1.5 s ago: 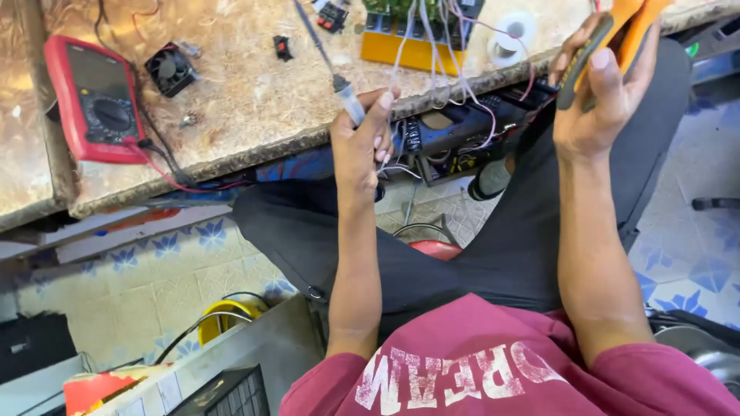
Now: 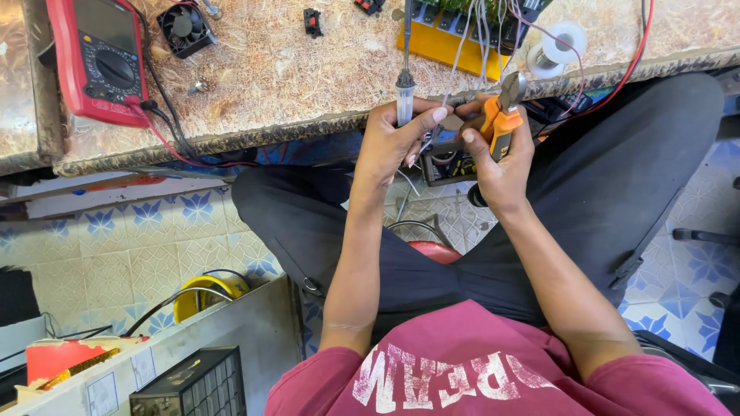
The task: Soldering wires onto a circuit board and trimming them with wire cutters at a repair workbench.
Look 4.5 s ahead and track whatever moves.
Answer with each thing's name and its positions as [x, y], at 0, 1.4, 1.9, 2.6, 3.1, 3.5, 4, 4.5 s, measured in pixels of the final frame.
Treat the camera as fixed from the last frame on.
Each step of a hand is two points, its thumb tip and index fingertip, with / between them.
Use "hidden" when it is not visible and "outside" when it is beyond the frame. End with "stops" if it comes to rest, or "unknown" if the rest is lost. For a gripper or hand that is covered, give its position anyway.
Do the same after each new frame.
orange-handled wire cutters: [503, 116] [485, 126] [480, 127] [504, 134] [487, 153] stops
piece of white ribbon wire: [444, 113] [447, 122] [450, 124] [451, 125] [448, 129] stops
left hand: [442, 111]/[441, 102] [447, 115]/[447, 105] [452, 116]/[448, 105] [451, 119]/[449, 117] [450, 119]/[449, 127] stops
right hand: [468, 127]/[482, 98] [455, 134]/[466, 115] [454, 133]/[472, 112] [481, 146]/[497, 124] [516, 173]/[493, 141] stops

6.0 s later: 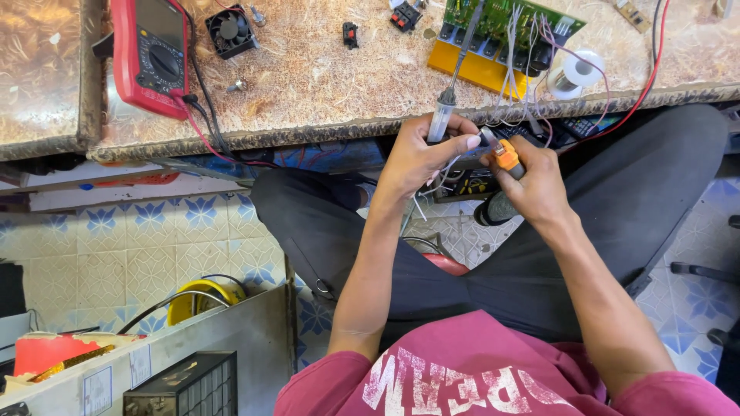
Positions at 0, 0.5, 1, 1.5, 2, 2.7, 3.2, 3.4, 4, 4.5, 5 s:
soldering iron: [447, 97] [403, 68] [396, 79] [422, 87] [416, 85] [415, 94] [414, 94] [409, 113] [392, 96] [349, 102] [363, 104]
orange-handled wire cutters: [504, 155] [521, 114] [492, 108] [509, 103] [505, 107] [501, 113] [506, 113] [549, 80] [494, 112] [464, 149] [455, 156]
piece of white ribbon wire: [458, 159] [444, 135] [442, 121] [463, 126] [460, 130] [458, 147] [462, 154] [466, 111] [429, 101] [392, 105] [396, 97]
left hand: [477, 139]/[473, 130] [450, 109]/[448, 101] [451, 109]/[445, 98] [467, 119]/[465, 112] [467, 121]/[460, 112] [461, 136]/[441, 128] [468, 139]/[437, 139] [455, 128]/[439, 165] [442, 104]/[450, 121] [397, 101]/[398, 138] [404, 99]/[395, 138]
right hand: [487, 161]/[497, 160] [479, 126]/[475, 119] [446, 115]/[450, 109] [466, 120]/[470, 118] [461, 128]/[464, 123] [462, 135]/[464, 133] [468, 133]/[479, 135] [503, 85]/[503, 100] [453, 113]/[448, 121] [443, 163]/[455, 159] [438, 169]/[444, 159]

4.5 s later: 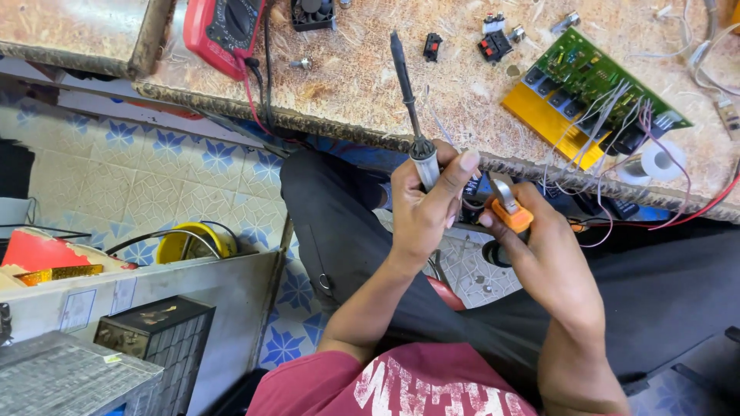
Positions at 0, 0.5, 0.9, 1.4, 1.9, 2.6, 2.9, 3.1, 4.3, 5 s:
soldering iron: [420, 141] [434, 149] [433, 158] [434, 156] [424, 138] [425, 135] [426, 135] [426, 135] [433, 126] [468, 140]
orange-handled wire cutters: [511, 211] [500, 215] [500, 214] [502, 213] [503, 209] [496, 210] [496, 209] [495, 209] [496, 196] [546, 233]
piece of white ribbon wire: [462, 159] [470, 153] [471, 153] [472, 153] [469, 147] [473, 152] [474, 151] [475, 153] [478, 155] [510, 167]
left hand: [470, 159]/[456, 191] [479, 161]/[453, 192] [482, 162]/[464, 189] [484, 162]/[467, 188] [481, 157]/[478, 169] [476, 166]/[476, 167] [477, 166]/[478, 166] [478, 167]/[479, 168] [476, 160]/[479, 176] [508, 174]/[509, 183]
right hand: [485, 218]/[499, 217] [478, 223]/[487, 213] [483, 226]/[488, 213] [476, 219]/[492, 217] [470, 207]/[489, 211] [469, 207]/[482, 203] [468, 209]/[482, 201] [466, 210]/[480, 203] [480, 198]/[481, 180] [519, 189]/[517, 188]

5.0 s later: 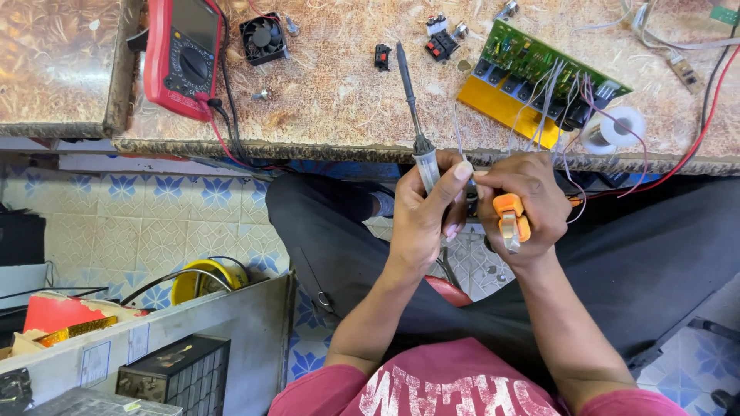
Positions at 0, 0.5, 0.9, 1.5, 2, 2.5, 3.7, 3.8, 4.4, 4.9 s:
soldering iron: [421, 140] [421, 137] [422, 137] [433, 153] [457, 172] [447, 163] [442, 144] [440, 145] [450, 157] [452, 154]
orange-handled wire cutters: [511, 217] [501, 216] [502, 216] [516, 199] [513, 193] [499, 193] [523, 175] [518, 179] [501, 191] [512, 181]
piece of white ribbon wire: [465, 159] [464, 158] [466, 160] [478, 165] [488, 153] [486, 157] [474, 158] stops
left hand: [464, 166]/[468, 174] [463, 164]/[469, 174] [463, 166]/[470, 173] [478, 161]/[477, 161] [483, 172]/[483, 158] [471, 169]/[477, 161] [462, 173]/[471, 163] stops
right hand: [478, 178]/[475, 178] [487, 173]/[475, 177] [488, 174]/[475, 179] [498, 170]/[494, 169] [495, 163]/[492, 164] [477, 163]/[482, 166] [486, 160]/[485, 156] [481, 161]/[481, 156] [472, 163]/[473, 162] [486, 161]/[482, 163]

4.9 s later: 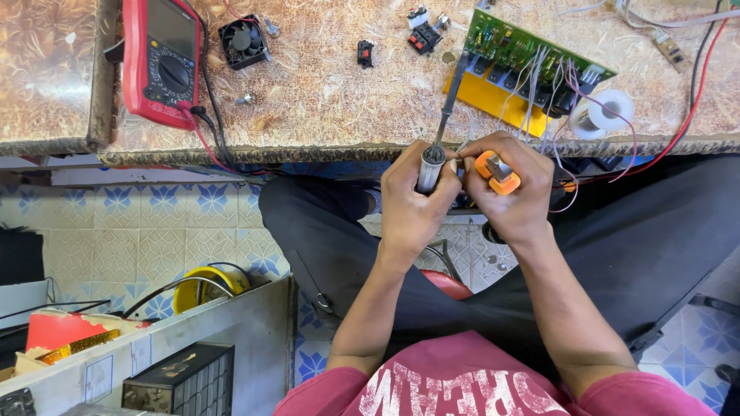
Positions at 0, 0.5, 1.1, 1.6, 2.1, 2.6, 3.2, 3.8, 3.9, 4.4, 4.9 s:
soldering iron: [436, 149] [438, 148] [448, 149] [451, 150] [439, 143] [441, 146] [451, 152] [435, 143] [436, 143] [435, 156] [428, 158]
orange-handled wire cutters: [497, 172] [473, 180] [477, 175] [477, 176] [490, 172] [484, 178] [477, 184] [495, 182] [502, 179] [510, 173] [499, 183]
piece of white ribbon wire: [456, 155] hidden hidden hidden [457, 164] hidden hidden [463, 173] [465, 175] [465, 184] [456, 198]
left hand: [448, 164]/[455, 158] [444, 165]/[445, 158] [457, 169]/[447, 161] [456, 174]/[449, 167] [446, 168]/[450, 165] [447, 168]/[450, 163] [459, 174]/[456, 175] [455, 169]/[460, 166] [459, 170]/[461, 163] [463, 175]/[462, 165] [453, 183]/[455, 178]
right hand: [470, 154]/[465, 156] [456, 163]/[453, 161] [461, 172]/[462, 159] [462, 176]/[462, 161] [462, 165]/[464, 159] [466, 167]/[460, 160] [467, 177]/[469, 168] [464, 170]/[471, 170] [466, 168]/[473, 167] [466, 172]/[475, 171] [455, 182]/[468, 181]

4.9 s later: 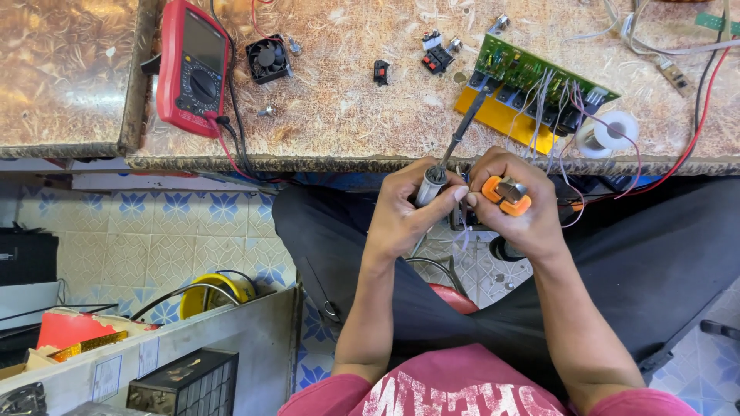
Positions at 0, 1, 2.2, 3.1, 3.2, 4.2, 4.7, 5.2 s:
soldering iron: [439, 170] [445, 156] [433, 149] [437, 153] [446, 156] [443, 153] [441, 147] [435, 150]
orange-handled wire cutters: [506, 195] [506, 202] [503, 207] [523, 196] [532, 191] [526, 177] stops
piece of white ribbon wire: [465, 208] [471, 195] [465, 179] [480, 176] [486, 174] [481, 180] [480, 187] [471, 188]
left hand: [463, 193]/[464, 189] [467, 181]/[471, 185] [461, 168]/[467, 172] [471, 170]/[476, 161] [484, 176]/[482, 163] [481, 174]/[477, 164] [477, 172]/[476, 166] [469, 171]/[470, 166]
right hand: [465, 193]/[477, 193] [468, 190]/[476, 191] [472, 180]/[471, 177] [488, 175]/[492, 174] [496, 169]/[498, 168] [490, 166]/[491, 163] [487, 168]/[489, 163] [483, 169]/[485, 167]

